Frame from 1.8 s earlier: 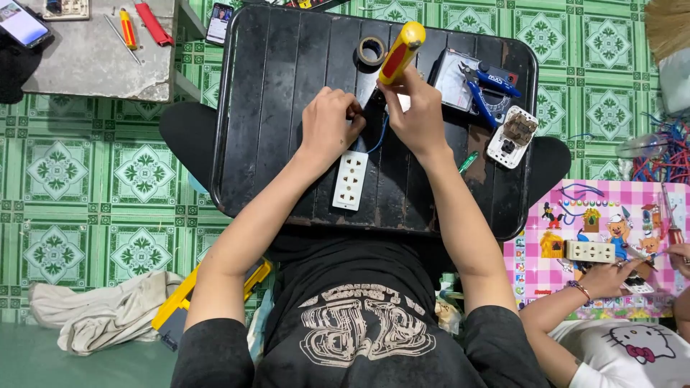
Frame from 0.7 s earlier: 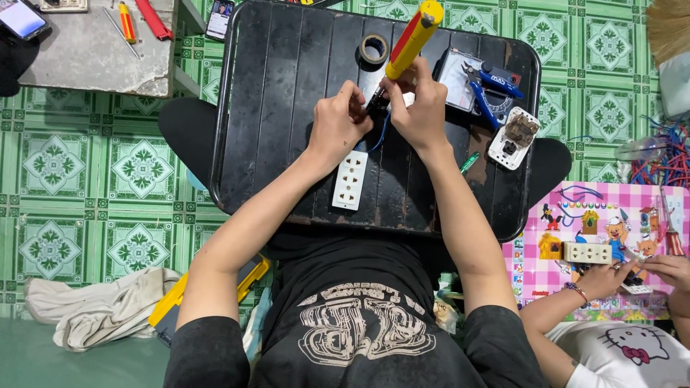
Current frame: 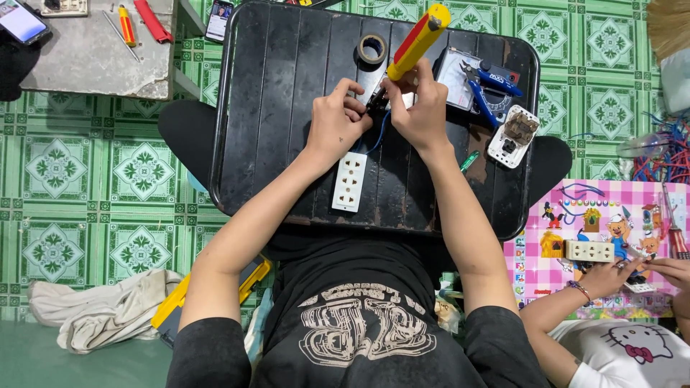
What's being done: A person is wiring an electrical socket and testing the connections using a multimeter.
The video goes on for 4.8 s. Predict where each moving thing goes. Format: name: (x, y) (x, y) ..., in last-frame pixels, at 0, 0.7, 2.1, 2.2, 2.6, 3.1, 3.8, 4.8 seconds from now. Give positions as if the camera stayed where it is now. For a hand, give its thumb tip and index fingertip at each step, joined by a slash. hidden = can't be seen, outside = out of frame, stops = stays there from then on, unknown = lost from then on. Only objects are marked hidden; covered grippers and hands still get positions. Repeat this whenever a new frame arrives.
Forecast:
left hand: (364, 121)/(363, 98) (362, 110)/(367, 102) (363, 122)/(367, 107) (364, 122)/(367, 109) (364, 120)/(367, 110) (358, 121)/(359, 103) (366, 127)/(358, 128) (365, 124)/(363, 113)

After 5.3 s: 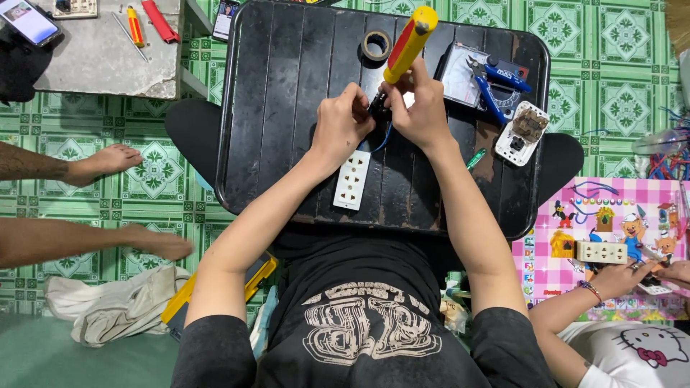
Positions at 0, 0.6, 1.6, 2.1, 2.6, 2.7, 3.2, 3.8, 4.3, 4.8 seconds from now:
yellow and red screwdriver: (405, 51) (394, 51) (394, 70) (393, 70) (399, 76) (395, 74) (403, 81) (399, 77) (405, 82) (396, 74)
left hand: (368, 121)/(362, 109) (365, 120)/(380, 69) (368, 137)/(396, 70) (367, 126)/(391, 68) (361, 124)/(393, 74) (365, 126)/(390, 72) (365, 126)/(391, 74) (364, 124)/(390, 78) (365, 121)/(388, 67) (367, 124)/(389, 69)
right hand: (391, 86)/(395, 58) (383, 89)/(380, 78) (380, 96)/(423, 60) (379, 95)/(429, 57) (382, 91)/(415, 57) (390, 89)/(408, 51) (386, 88)/(417, 56) (393, 91)/(410, 52) (381, 88)/(420, 51) (392, 88)/(408, 44)

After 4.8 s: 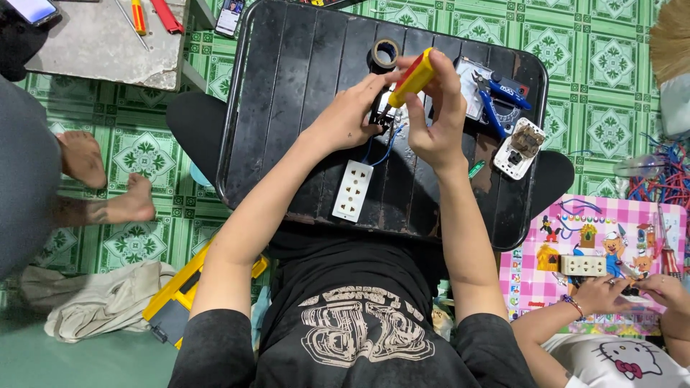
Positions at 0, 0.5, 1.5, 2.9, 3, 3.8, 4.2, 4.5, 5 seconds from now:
yellow and red screwdriver: (410, 82) (409, 81) (399, 95) (396, 85) (397, 84) (407, 81) (403, 92) (412, 94) (464, 79)
left hand: (372, 129)/(398, 76) (370, 128)/(396, 71) (387, 129)/(400, 78) (366, 132)/(388, 81) (366, 133)/(388, 81) (369, 133)/(385, 87) (367, 132)/(380, 88) (368, 132)/(384, 80) (360, 123)/(388, 88)
right hand: (404, 95)/(427, 54) (392, 91)/(435, 52) (399, 91)/(403, 73) (381, 94)/(408, 57) (381, 92)/(407, 58) (394, 99)/(429, 50) (387, 95)/(411, 71) (397, 101)/(438, 69) (450, 95)/(481, 37)

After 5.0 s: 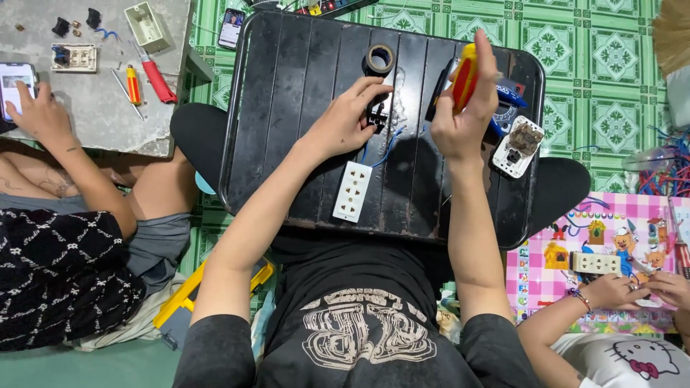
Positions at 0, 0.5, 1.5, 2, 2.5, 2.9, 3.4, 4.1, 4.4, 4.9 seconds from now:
yellow and red screwdriver: (465, 80) (411, 124) (406, 107) (399, 110) stops
left hand: (363, 127)/(390, 91) (371, 126)/(389, 91) (371, 122)/(373, 105) (375, 135)/(363, 111) (377, 132)/(366, 112) (374, 133)/(366, 112) (376, 133)/(369, 110) (383, 136)/(373, 125) (379, 130)/(369, 121) (384, 149)/(368, 121)
right hand: (451, 96)/(480, 38) (410, 134)/(406, 118) (399, 117)/(396, 102) (395, 117)/(387, 97) (401, 117)/(387, 92) (399, 118)/(386, 93) stops

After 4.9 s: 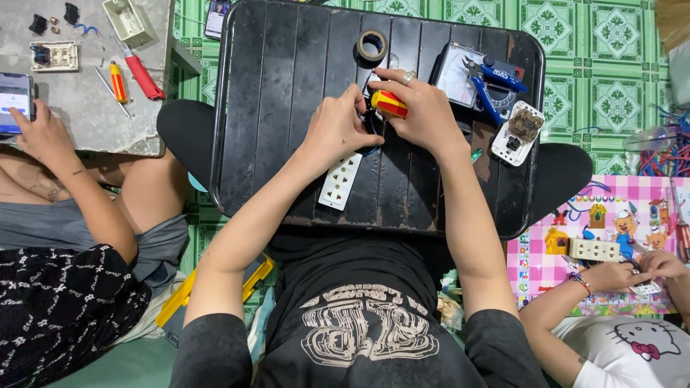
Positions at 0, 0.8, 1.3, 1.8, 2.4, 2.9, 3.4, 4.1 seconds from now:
yellow and red screwdriver: (390, 105) (433, 81) (440, 82) (424, 82) (411, 68) (404, 69) (400, 63) (401, 69)
left hand: (377, 142)/(360, 113) (365, 132)/(369, 120) (365, 128)/(369, 125) stops
right hand: (392, 113)/(374, 84) (427, 96)/(412, 50) (430, 82)/(461, 45) (409, 88)/(444, 42) (382, 99)/(400, 57) (382, 101)/(381, 78) (385, 97)/(382, 71) (389, 97)/(393, 67)

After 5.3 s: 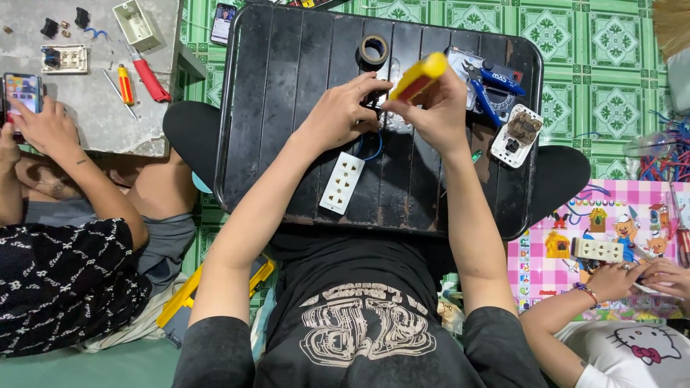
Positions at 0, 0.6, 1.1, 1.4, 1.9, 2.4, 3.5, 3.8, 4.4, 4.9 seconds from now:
yellow and red screwdriver: (412, 82) (413, 72) (407, 75) (412, 77) (405, 76) (408, 85) (408, 74) (404, 72) (466, 49) (477, 47)
left hand: (374, 125)/(374, 125) (373, 125)/(375, 127) (369, 125)/(374, 126) (374, 124)/(375, 126) (369, 126)/(373, 125) (374, 125)/(372, 125) (375, 126)/(374, 126) (372, 126)/(370, 122) (376, 125)/(372, 97) (376, 131)/(368, 96)
right hand: (385, 106)/(406, 76) (399, 103)/(398, 62) (392, 102)/(392, 70) (385, 105)/(396, 66) (387, 102)/(387, 76) (383, 110)/(390, 84) (378, 100)/(396, 77) (375, 99)/(396, 80) (431, 70)/(447, 48) (440, 68)/(458, 48)

